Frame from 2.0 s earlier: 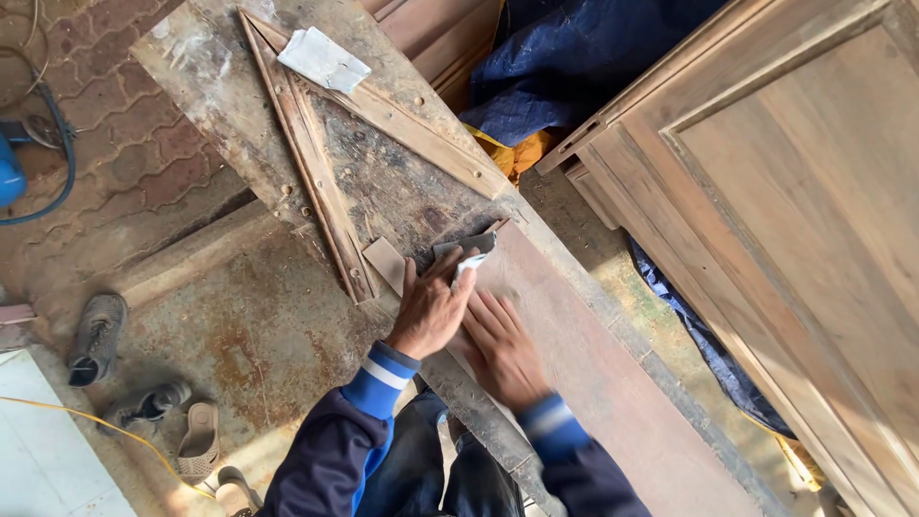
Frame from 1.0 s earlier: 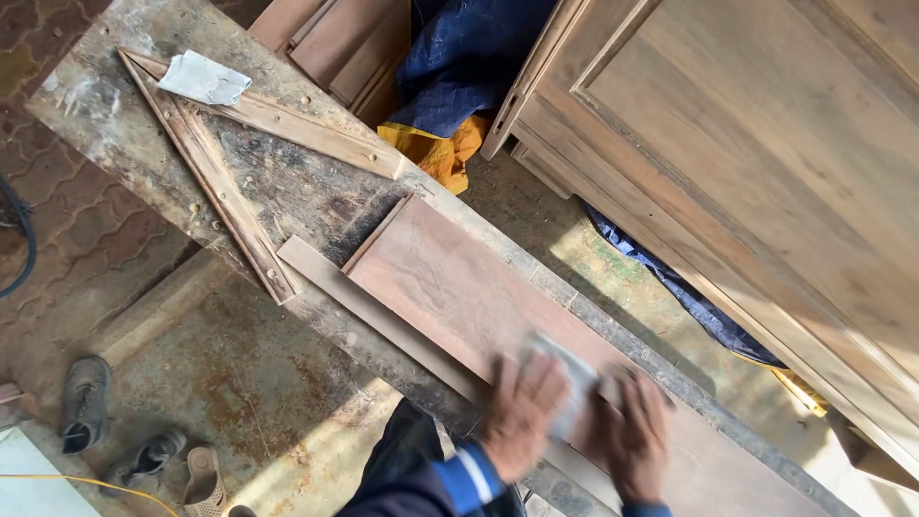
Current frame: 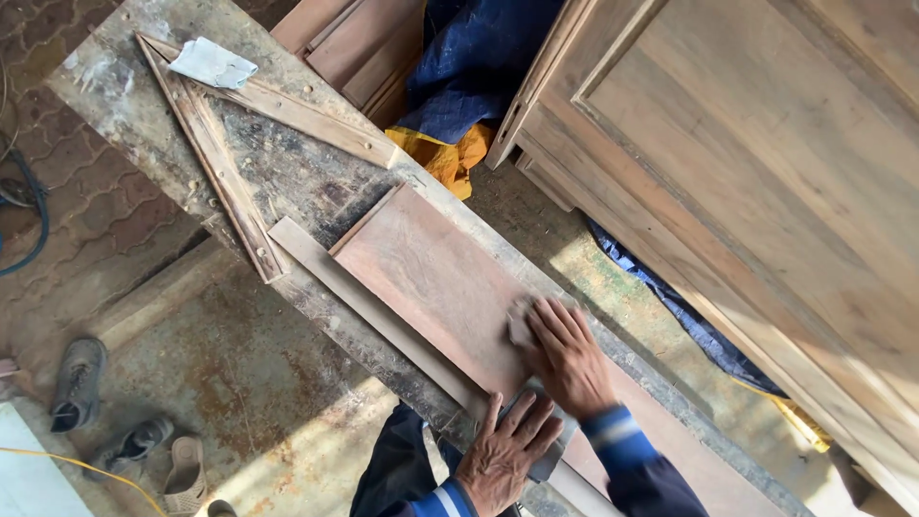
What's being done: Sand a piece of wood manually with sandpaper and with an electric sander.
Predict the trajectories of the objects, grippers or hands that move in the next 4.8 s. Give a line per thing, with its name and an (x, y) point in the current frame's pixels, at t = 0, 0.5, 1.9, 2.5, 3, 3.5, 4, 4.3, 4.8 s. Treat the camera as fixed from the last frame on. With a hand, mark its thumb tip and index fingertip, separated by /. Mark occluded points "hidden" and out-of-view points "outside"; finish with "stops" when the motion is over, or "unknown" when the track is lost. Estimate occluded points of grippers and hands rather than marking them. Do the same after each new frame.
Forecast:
grey sandpaper sheet: (543, 431) (537, 426) (443, 265) (494, 267) (419, 230) (393, 221) (535, 386) (396, 216) (390, 216)
small brown sandpaper piece: (531, 325) (541, 339) (670, 437) (676, 436) (491, 329) (567, 360) (644, 459) (468, 312) (524, 350)
left hand: (533, 466)/(557, 417) (538, 458)/(558, 415) (465, 314)/(468, 266) (503, 296)/(499, 253) (431, 262)/(433, 227) (404, 254)/(408, 217) (505, 402)/(545, 363) (413, 257)/(416, 219) (401, 250)/(404, 209)
right hand: (524, 338)/(527, 302) (530, 356)/(532, 319) (642, 447)/(662, 424) (652, 448)/(675, 427) (474, 355)/(487, 319) (550, 371)/(570, 346) (613, 453)/(643, 442) (454, 332)/(479, 303) (503, 367)/(529, 344)

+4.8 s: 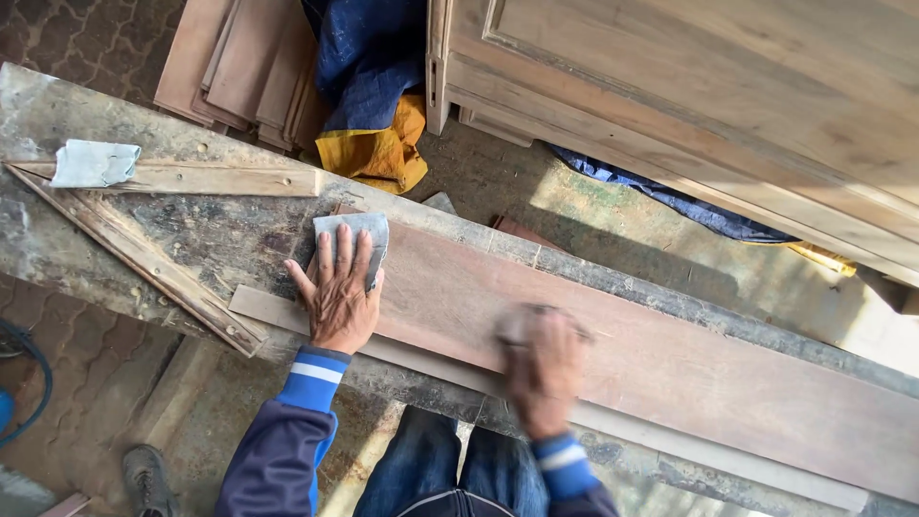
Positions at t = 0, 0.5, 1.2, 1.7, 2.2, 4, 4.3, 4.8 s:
grey sandpaper sheet: (353, 247) (351, 243) (358, 246) (551, 343) (606, 385) hidden (376, 307) (652, 367)
small brown sandpaper piece: (536, 327) (561, 373) (396, 325) (686, 349) (675, 347) (526, 369) (719, 414) (790, 443)
left hand: (378, 275)/(364, 234) (381, 275)/(364, 230) (378, 272)/(367, 233) (528, 369)/(553, 323) (614, 432)/(618, 375) (616, 458)/(622, 428) (405, 333)/(389, 292) (646, 407)/(665, 360)
right hand: (521, 351)/(538, 320) (538, 393)/(556, 362) (399, 357)/(397, 315) (663, 363)/(684, 341) (660, 366)/(673, 339) (538, 397)/(522, 365) (701, 433)/(718, 406) (769, 460)/(786, 433)

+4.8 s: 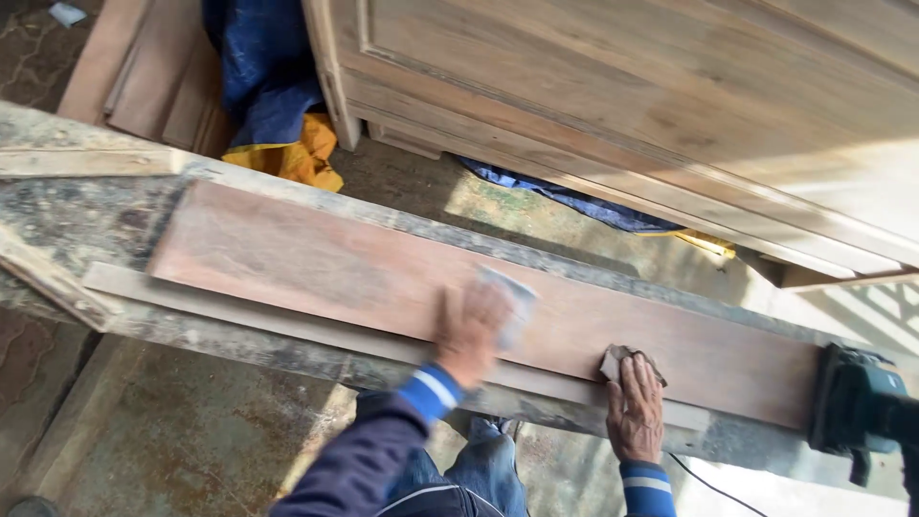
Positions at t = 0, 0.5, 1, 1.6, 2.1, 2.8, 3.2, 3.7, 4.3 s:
grey sandpaper sheet: (501, 307) (671, 375) (645, 386) (680, 398) (623, 366) (676, 350) (513, 315) (512, 309) (600, 311)
small brown sandpaper piece: (627, 366) (730, 400) (747, 404) (755, 403) (756, 403) (759, 401) (718, 344) (750, 350) (772, 387)
left hand: (499, 346)/(511, 298) (659, 415)/(686, 370) (640, 416)/(665, 378) (674, 426)/(697, 386) (638, 397)/(642, 354) (671, 378)/(692, 339) (531, 352)/(530, 306) (531, 349)/(526, 299) (615, 349)/(614, 299)
right hand: (610, 384)/(624, 358) (715, 413)/(732, 392) (730, 416)/(747, 396) (737, 417)/(755, 396) (736, 414)/(753, 393) (739, 414)/(755, 393) (702, 348)/(717, 333) (733, 351)/(755, 343) (761, 399)/(776, 381)

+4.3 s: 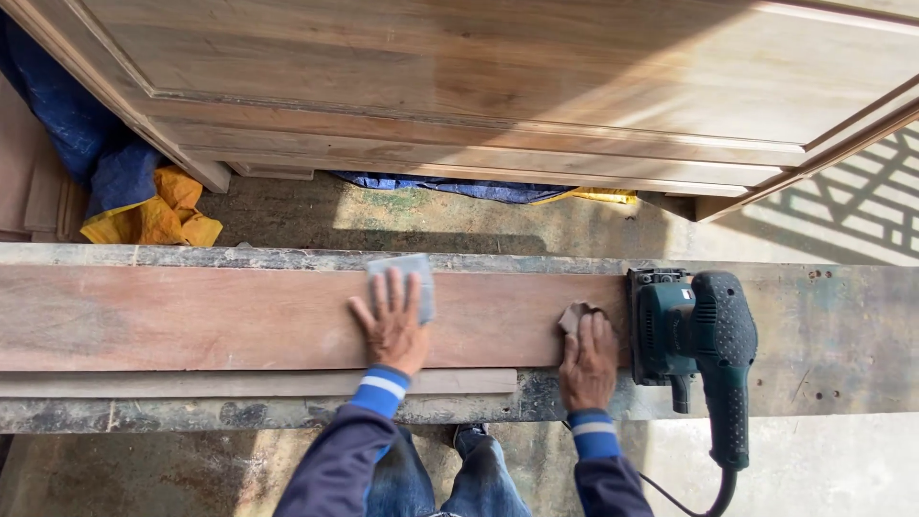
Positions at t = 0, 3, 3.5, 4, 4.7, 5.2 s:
grey sandpaper sheet: (401, 287) (207, 415) (262, 412) (196, 313) (400, 316) (320, 319)
small brown sandpaper piece: (582, 320) (232, 380) (289, 374) (223, 275) (436, 303) (348, 297)
dark green electric sander: (694, 332) hidden hidden (656, 283) (413, 342) (347, 350)
left hand: (428, 321)/(410, 272) (223, 442)/(199, 402) (275, 441)/(259, 399) (208, 340)/(180, 302) (403, 332)/(404, 309) (322, 338)/(319, 314)

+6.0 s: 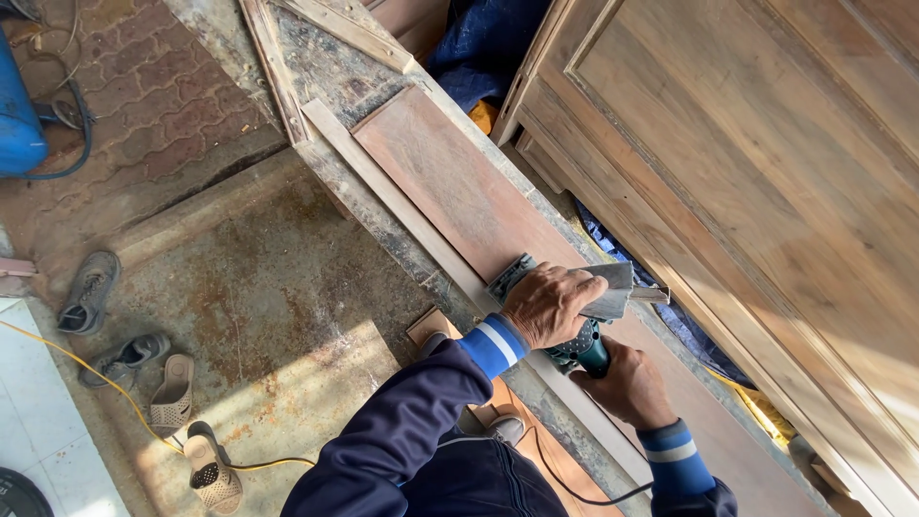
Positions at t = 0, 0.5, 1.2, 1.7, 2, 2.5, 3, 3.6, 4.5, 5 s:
grey sandpaper sheet: (602, 290) (545, 233) (487, 152) (546, 204) (614, 264) (725, 354) (757, 337) (654, 228) (513, 87) (473, 37)
small brown sandpaper piece: (648, 294) (586, 234) (525, 153) (585, 208) (655, 274) (770, 376) (805, 354) (694, 236) (548, 84) (507, 34)
dark green electric sander: (554, 319) (505, 272) (456, 210) (499, 244) (554, 297) (644, 373) (675, 355) (593, 272) (479, 145) (442, 98)
left hand: (584, 303)/(595, 287) (527, 251)/(534, 232) (472, 174)/(476, 146) (526, 219)/(531, 202) (592, 273)/(602, 260) (705, 360)/(710, 353) (738, 341)/(740, 333) (633, 242)/(637, 227) (504, 105)/(505, 77) (462, 58)/(457, 35)
right hand: (572, 378)/(587, 356) (521, 327)/(540, 309) (467, 257)/(486, 240) (506, 299)/(529, 282) (561, 350)/(577, 336) (655, 430)/(669, 421) (691, 414)/(705, 399) (618, 321)/(630, 312) (497, 185)/(511, 175) (456, 138)/(471, 130)

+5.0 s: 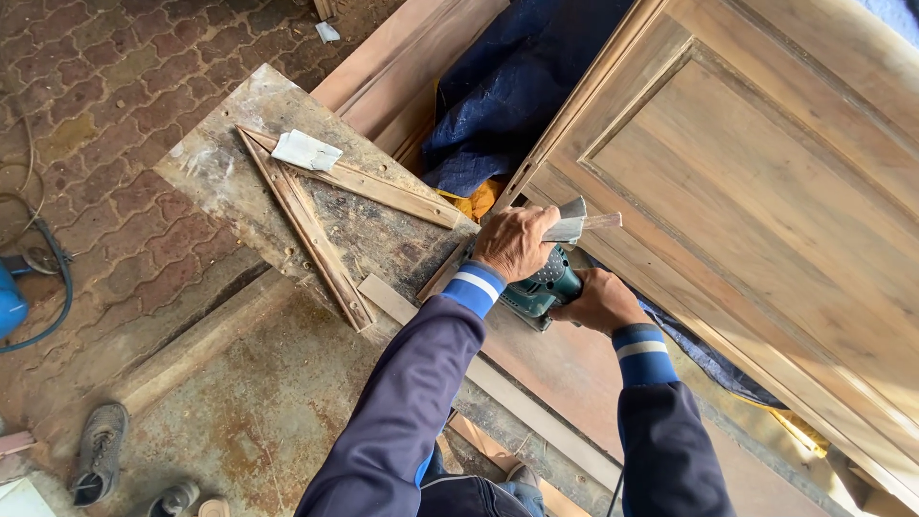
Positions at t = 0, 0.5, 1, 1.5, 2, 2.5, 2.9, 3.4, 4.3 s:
grey sandpaper sheet: (564, 221) (521, 195) (577, 236) (674, 328) (656, 343) (568, 277) (528, 230) (508, 214) (577, 303)
small brown sandpaper piece: (603, 221) (558, 193) (617, 238) (716, 336) (701, 349) (608, 280) (565, 232) (545, 215) (618, 308)
dark green electric sander: (533, 277) (497, 256) (536, 292) (614, 369) (599, 380) (527, 324) (492, 285) (477, 273) (536, 348)
left hand: (553, 240)/(547, 221) (511, 214)/(504, 196) (564, 253)/(562, 231) (654, 341)/(654, 326) (638, 362)/(639, 342) (550, 292)/(551, 274) (515, 250)/(512, 229) (497, 235)/(492, 214) (556, 318)/(558, 304)
right hand: (554, 317)/(561, 298) (514, 296)/(523, 273) (559, 332)/(572, 318) (637, 417)/(649, 408) (626, 430)/(638, 410) (547, 367)/(557, 350) (510, 325)/(524, 305) (493, 312)/(508, 292) (556, 391)/(570, 371)

